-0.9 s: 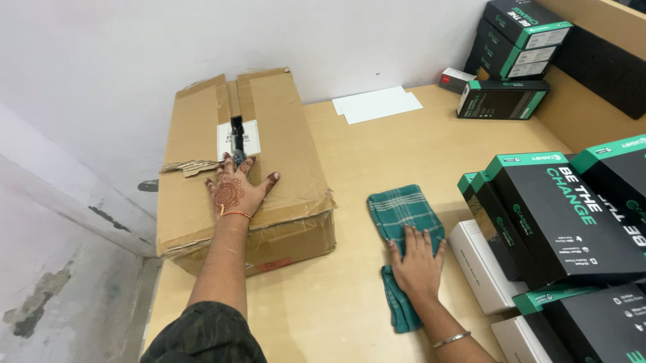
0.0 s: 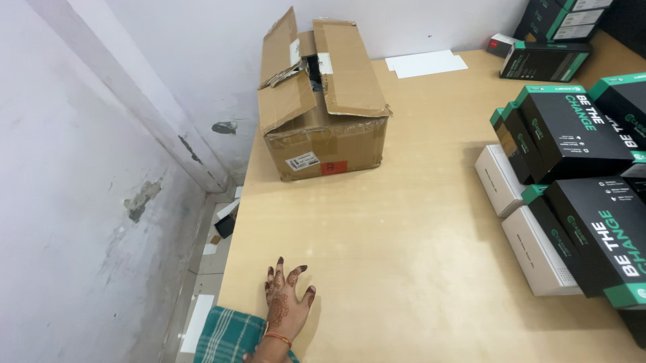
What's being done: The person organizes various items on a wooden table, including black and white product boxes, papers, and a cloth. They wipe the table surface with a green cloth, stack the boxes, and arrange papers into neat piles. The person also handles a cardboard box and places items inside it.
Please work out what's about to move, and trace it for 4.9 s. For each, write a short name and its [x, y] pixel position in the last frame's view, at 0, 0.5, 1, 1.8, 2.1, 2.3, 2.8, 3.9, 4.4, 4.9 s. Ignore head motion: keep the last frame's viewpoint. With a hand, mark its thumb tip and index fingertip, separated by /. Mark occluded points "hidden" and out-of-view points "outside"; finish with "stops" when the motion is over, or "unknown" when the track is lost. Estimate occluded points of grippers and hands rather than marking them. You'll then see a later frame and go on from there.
green checked cloth: [232, 341] [448, 296] [494, 320] [448, 140] [444, 188] [435, 202] [274, 263] outside outside [500, 327]
left hand: [313, 290]/[304, 267] [329, 298]/[316, 272] [334, 255]/[320, 229] [328, 246]/[311, 226] [325, 236]/[310, 214] [329, 243]/[314, 218] [257, 237]/[240, 226] [367, 276]/[350, 254] stops
right hand: [298, 334]/[295, 305] [437, 310]/[449, 279] [483, 342]/[496, 317] [426, 136]/[439, 125] [434, 191]/[445, 173] [418, 204]/[436, 189] [274, 293]/[270, 266] outside outside [465, 362]/[483, 331]

